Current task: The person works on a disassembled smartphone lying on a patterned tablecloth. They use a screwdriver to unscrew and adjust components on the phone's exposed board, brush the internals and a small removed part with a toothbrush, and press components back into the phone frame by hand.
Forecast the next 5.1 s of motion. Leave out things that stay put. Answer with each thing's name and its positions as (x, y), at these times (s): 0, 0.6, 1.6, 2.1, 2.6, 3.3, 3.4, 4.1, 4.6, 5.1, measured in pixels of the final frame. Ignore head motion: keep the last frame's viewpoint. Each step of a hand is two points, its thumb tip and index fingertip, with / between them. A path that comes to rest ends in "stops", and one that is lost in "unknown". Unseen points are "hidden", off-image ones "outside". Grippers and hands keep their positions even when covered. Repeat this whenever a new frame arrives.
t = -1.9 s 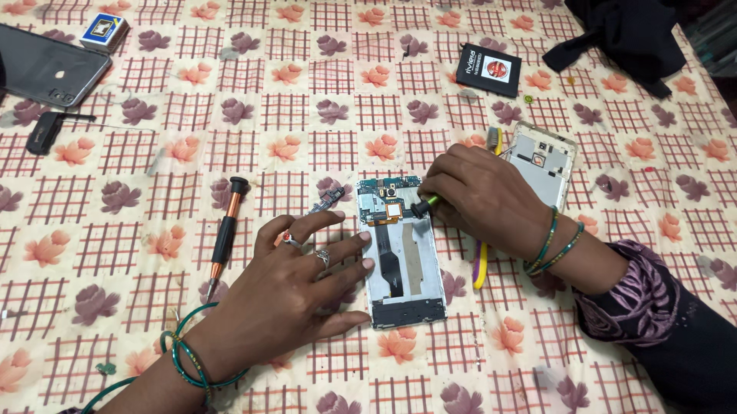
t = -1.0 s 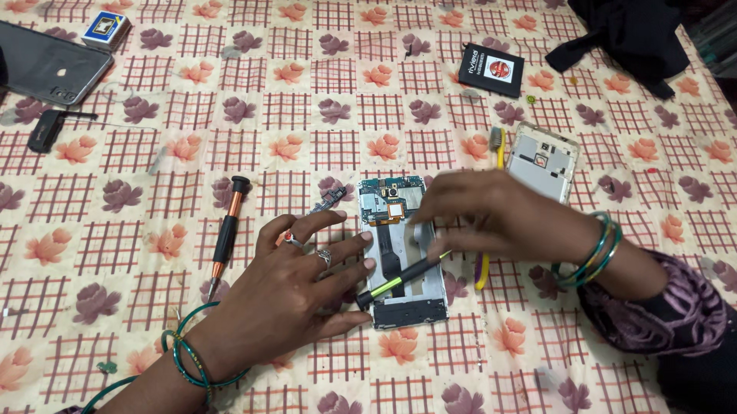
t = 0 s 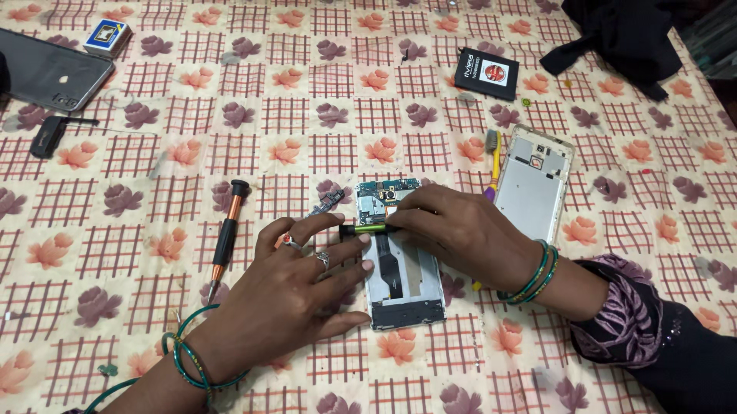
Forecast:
green and black screwdriver: (389, 228) (431, 182) (462, 180) (447, 192) (437, 185) (438, 197) (443, 194) (447, 181) (434, 183) (439, 189)
right hand: (401, 245)/(395, 221) (423, 206)/(424, 186) (451, 194)/(445, 182) (437, 208)/(428, 189) (430, 195)/(428, 183) (437, 206)/(423, 186) (438, 199)/(423, 183) (434, 197)/(440, 184) (425, 198)/(431, 184) (428, 204)/(428, 187)

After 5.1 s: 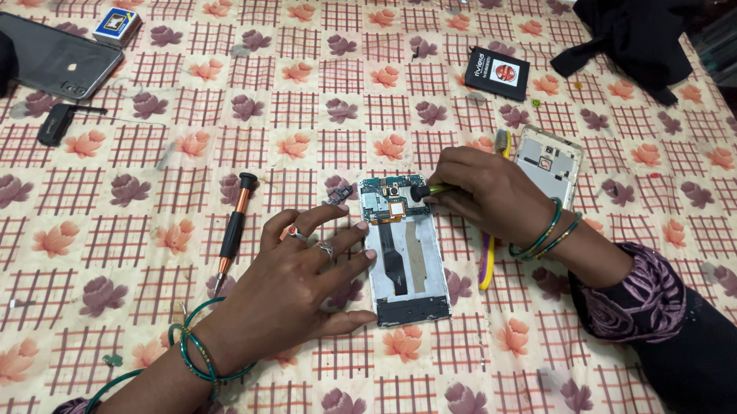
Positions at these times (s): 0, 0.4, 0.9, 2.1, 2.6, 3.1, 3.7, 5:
green and black screwdriver: (444, 189) (446, 188) (460, 175) (447, 183) (453, 190) (464, 185) (481, 141) (468, 149)
right hand: (433, 203)/(434, 186) (442, 197)/(447, 183) (451, 186)/(446, 170) (428, 195)/(432, 184) (432, 202)/(430, 190) (453, 172)/(455, 142) (483, 143)/(513, 78) (462, 155)/(494, 93)

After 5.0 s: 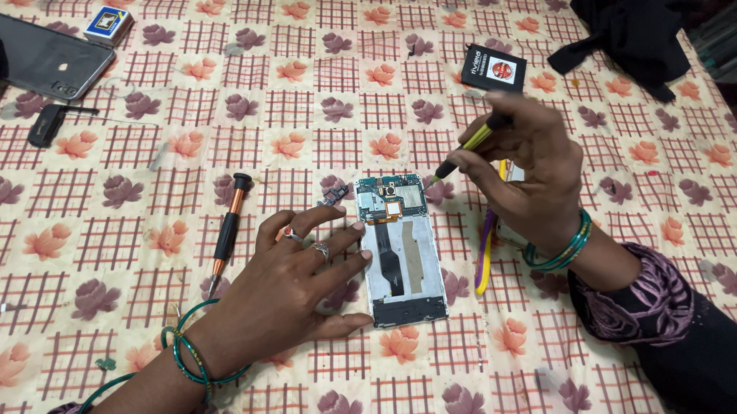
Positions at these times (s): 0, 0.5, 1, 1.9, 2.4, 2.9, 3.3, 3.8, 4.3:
green and black screwdriver: (465, 147) (450, 156) (464, 147) (456, 150) (449, 151) (454, 156) (457, 155) (463, 149) (468, 147)
left hand: (365, 326)/(363, 261) (365, 326)/(362, 261) (368, 323)/(364, 235) (369, 331)/(362, 241) (370, 333)/(359, 249) (371, 332)/(360, 249) (371, 332)/(360, 249) (372, 332)/(363, 250) (373, 336)/(367, 250)
right hand: (459, 153)/(490, 91) (442, 172)/(456, 113) (438, 159)/(483, 88) (446, 164)/(459, 103) (456, 162)/(453, 117) (466, 152)/(461, 111) (455, 161)/(466, 108) (452, 163)/(473, 94) (459, 157)/(470, 94)

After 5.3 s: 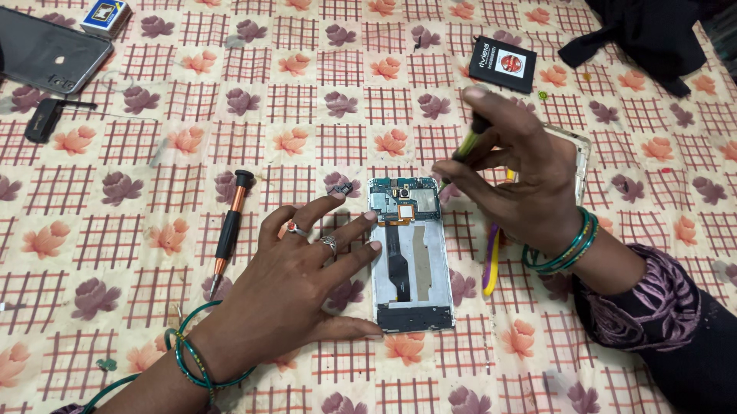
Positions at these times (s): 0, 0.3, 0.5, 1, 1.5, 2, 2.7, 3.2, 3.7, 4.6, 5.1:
right hand: (440, 171)/(464, 100) (469, 161)/(477, 84) (466, 167)/(471, 101) (463, 168)/(470, 95) (450, 166)/(475, 90) (450, 165)/(469, 101) (450, 169)/(469, 103) (467, 162)/(477, 86) (447, 165)/(466, 82) (465, 154)/(476, 78) (457, 163)/(478, 88)

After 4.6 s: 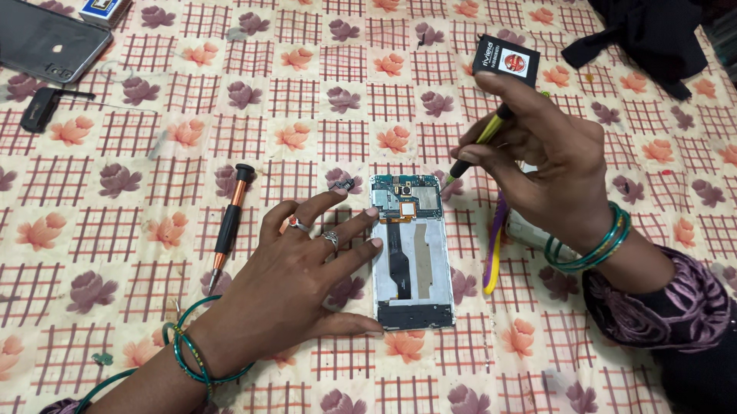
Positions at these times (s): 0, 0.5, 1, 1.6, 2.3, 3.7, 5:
green and black screwdriver: (478, 144) (475, 146) (480, 147) (476, 154) (474, 147) (483, 157) (468, 180)
right hand: (467, 152)/(480, 77) (459, 161)/(482, 86) (455, 156)/(478, 84) (455, 160)/(468, 99) (467, 158)/(478, 85) (459, 162)/(487, 100) (469, 189)/(439, 182)

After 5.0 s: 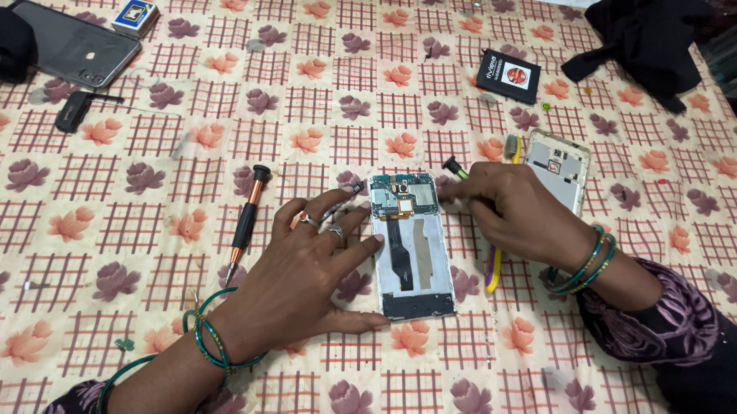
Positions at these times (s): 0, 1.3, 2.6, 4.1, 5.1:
green and black screwdriver: (471, 185) (466, 214) stops
yellow and purple toothbrush: (495, 248) (495, 248) (539, 170) (500, 263) (472, 250)
left hand: (385, 330)/(372, 242) (319, 223)/(313, 215) (383, 298)/(367, 237) (383, 322)/(372, 231) (382, 327)/(365, 227)
right hand: (473, 194)/(443, 187) (442, 194)/(443, 183) (569, 220)/(558, 185) (533, 271)/(514, 257) (493, 280)/(470, 266)

